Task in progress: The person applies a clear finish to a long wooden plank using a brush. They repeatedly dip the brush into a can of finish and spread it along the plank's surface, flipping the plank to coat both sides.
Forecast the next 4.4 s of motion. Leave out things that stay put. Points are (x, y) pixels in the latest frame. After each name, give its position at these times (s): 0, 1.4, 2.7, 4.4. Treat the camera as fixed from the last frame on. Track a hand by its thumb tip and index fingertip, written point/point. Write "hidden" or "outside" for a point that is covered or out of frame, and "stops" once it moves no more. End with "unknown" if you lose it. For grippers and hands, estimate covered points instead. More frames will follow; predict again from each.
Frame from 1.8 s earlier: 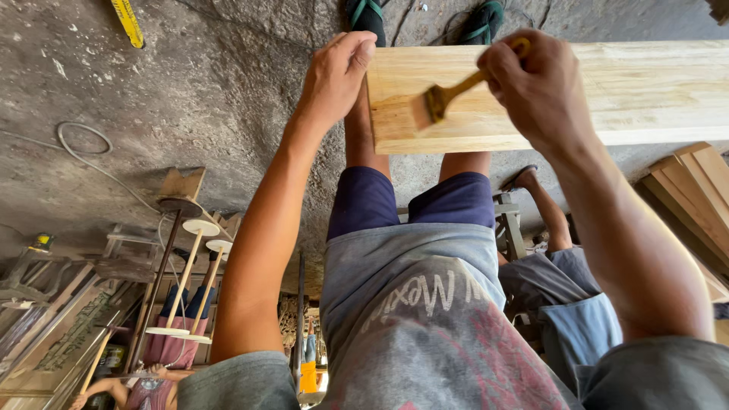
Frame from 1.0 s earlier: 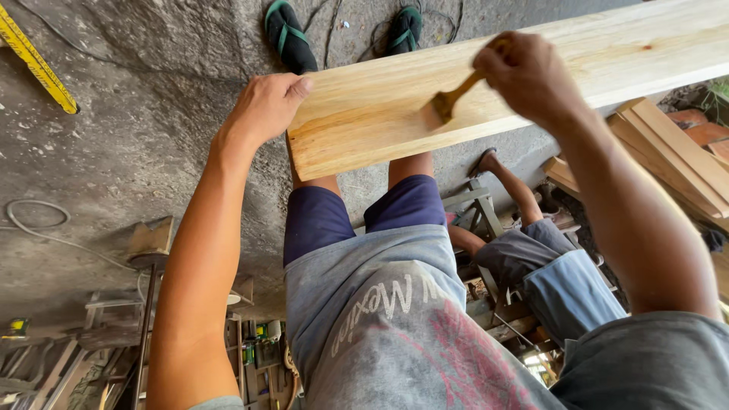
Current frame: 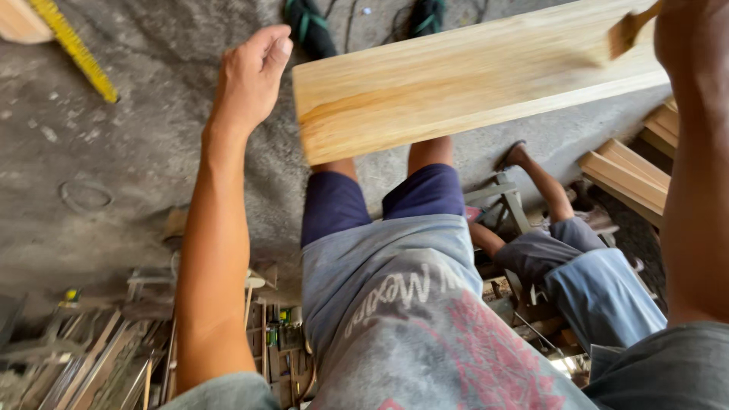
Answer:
yellow-handled paintbrush: (629, 31) outside outside outside
left hand: (288, 41)/(284, 30) (437, 186)/(435, 186) (641, 234)/(615, 225) (538, 249)/(524, 240)
right hand: (620, 6)/(627, 8) outside outside outside

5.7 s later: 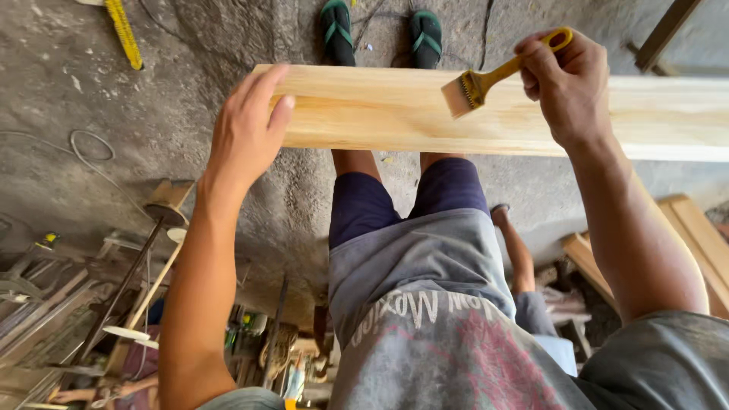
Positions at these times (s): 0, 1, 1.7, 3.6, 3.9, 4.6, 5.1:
yellow-handled paintbrush: (492, 77) (448, 90) (483, 108) hidden (444, 108) (517, 234) (497, 303)
long pale wooden plank: (513, 113) (518, 101) (544, 122) (539, 110) stops
left hand: (286, 93)/(278, 60) (285, 24)/outside (334, 43)/(332, 44) (235, 75)/(229, 50) (169, 161)/(157, 137) (178, 228)/(187, 240) (279, 192)/(266, 203)
right hand: (533, 32)/(524, 44) (467, 68)/(469, 84) (521, 91)/(516, 101) unknown

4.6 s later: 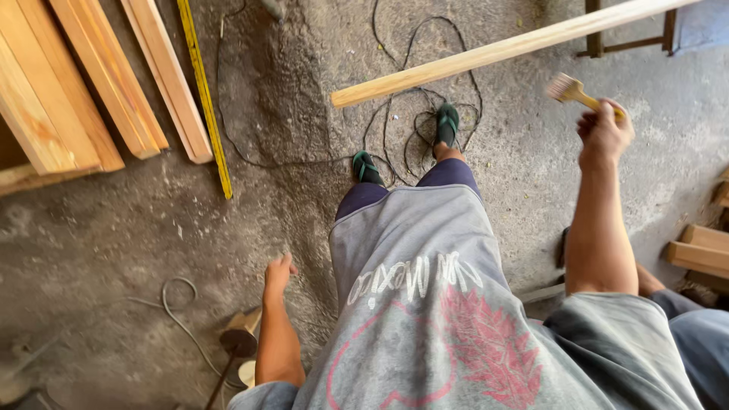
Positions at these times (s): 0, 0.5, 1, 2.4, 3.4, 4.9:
yellow-handled paintbrush: (581, 97) (625, 229) outside outside outside hidden
long pale wooden plank: (535, 40) (535, 40) (535, 40) outside outside (711, 54)
left hand: (290, 248)/(296, 266) (377, 153)/(367, 173) (568, 137)/(547, 146) outside outside (618, 16)/(628, 5)
right hand: (600, 103)/(597, 102) (627, 244)/(628, 236) (719, 271)/(722, 265) outside outside unknown

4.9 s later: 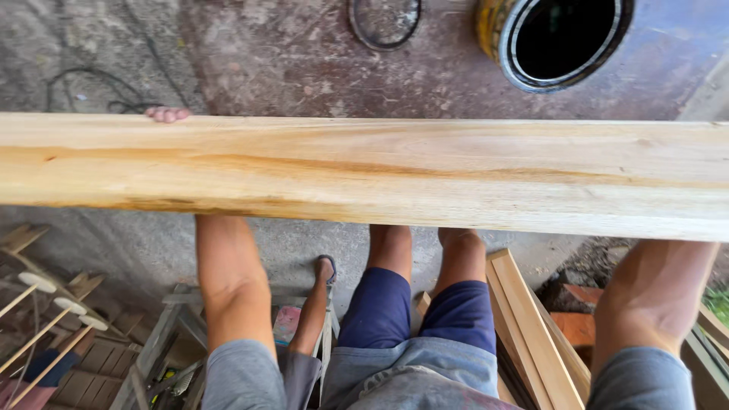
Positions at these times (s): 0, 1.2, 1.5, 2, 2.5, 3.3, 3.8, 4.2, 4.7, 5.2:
yellow-handled paintbrush: hidden hidden hidden hidden hidden outside (728, 245) outside outside outside
long pale wooden plank: (399, 173) (417, 224) (425, 220) (459, 235) (460, 224) (469, 172) (457, 158) (428, 157) (431, 160) (510, 158)
left hand: (144, 122)/(150, 111) (167, 159)/(173, 157) (181, 165)/(178, 151) (241, 266)/(210, 242) (239, 252)/(234, 230) (224, 158)/(220, 126) (235, 129)/(241, 98) (220, 103)/(239, 93) (151, 129)/(162, 62) (348, 198)/(287, 168)

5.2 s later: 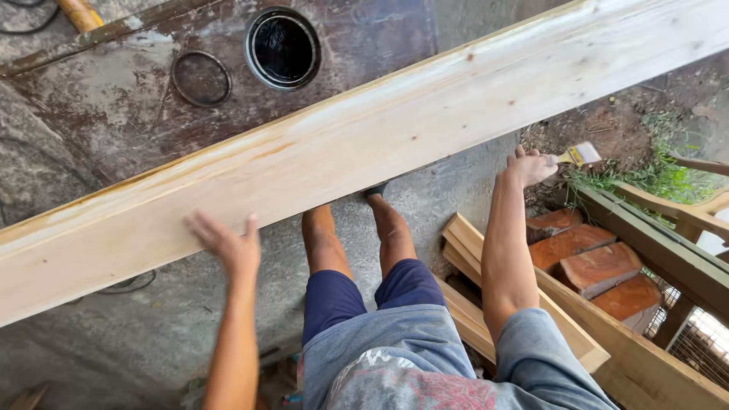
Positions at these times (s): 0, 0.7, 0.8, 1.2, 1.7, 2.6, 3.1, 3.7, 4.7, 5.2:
yellow-handled paintbrush: (568, 156) (498, 63) (442, 59) (290, 55) (289, 42) (380, 45) (499, 52) (538, 35) (602, 22) outside
long pale wooden plank: (370, 139) (371, 130) (352, 141) (330, 152) (326, 153) (343, 148) (393, 126) (414, 119) (462, 101) (521, 80)
left hand: (253, 218)/(192, 213) (337, 156)/(260, 172) (340, 157)/(264, 172) (346, 154)/(271, 170) (352, 150)/(277, 169) (350, 152)/(275, 168) (341, 157)/(262, 173) (337, 159)/(259, 174) (385, 148)/(327, 147) (522, 99)/(466, 94)
right hand: (557, 159)/(545, 154) (508, 92)/(510, 81) (467, 72)/(467, 60) (305, 49)/(302, 43) (286, 37)/(286, 32) (405, 36)/(401, 34) (522, 47)/(516, 44) (564, 27)/(558, 23) (638, 24)/(633, 14) outside

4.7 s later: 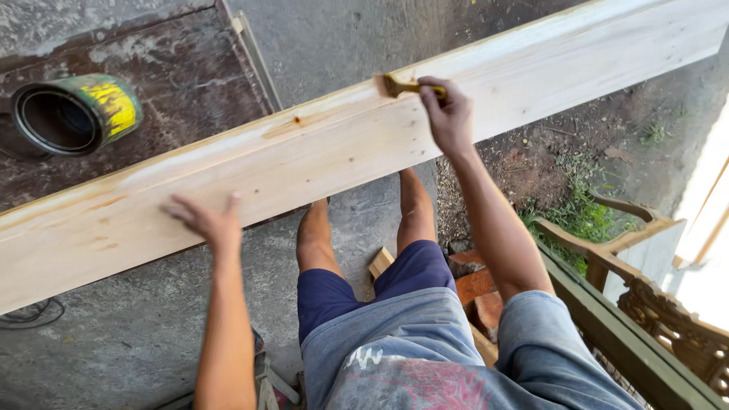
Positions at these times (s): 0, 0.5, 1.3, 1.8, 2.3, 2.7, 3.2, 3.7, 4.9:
yellow-handled paintbrush: (407, 88) (567, 23) (422, 62) (314, 109) (88, 82) (48, 97) (57, 92) (202, 60) (564, 32)
long pale wooden plank: (319, 148) (363, 133) (293, 158) (268, 169) (265, 164) (240, 172) (251, 167) (294, 150) (381, 124)
left hand: (236, 193)/(166, 194) (366, 150)/(300, 146) (355, 148)/(303, 142) (268, 187)/(202, 181) (259, 177)/(207, 174) (242, 179)/(202, 173) (258, 175)/(210, 171) (270, 175)/(205, 175) (420, 133)/(368, 109)
right hand: (435, 91)/(432, 82) (563, 41)/(565, 31) (439, 59)/(434, 53) (328, 102)/(326, 95) (112, 73)/(100, 66) (27, 98)/(65, 107) (38, 87)/(74, 95) (231, 46)/(223, 44) (565, 48)/(565, 49)

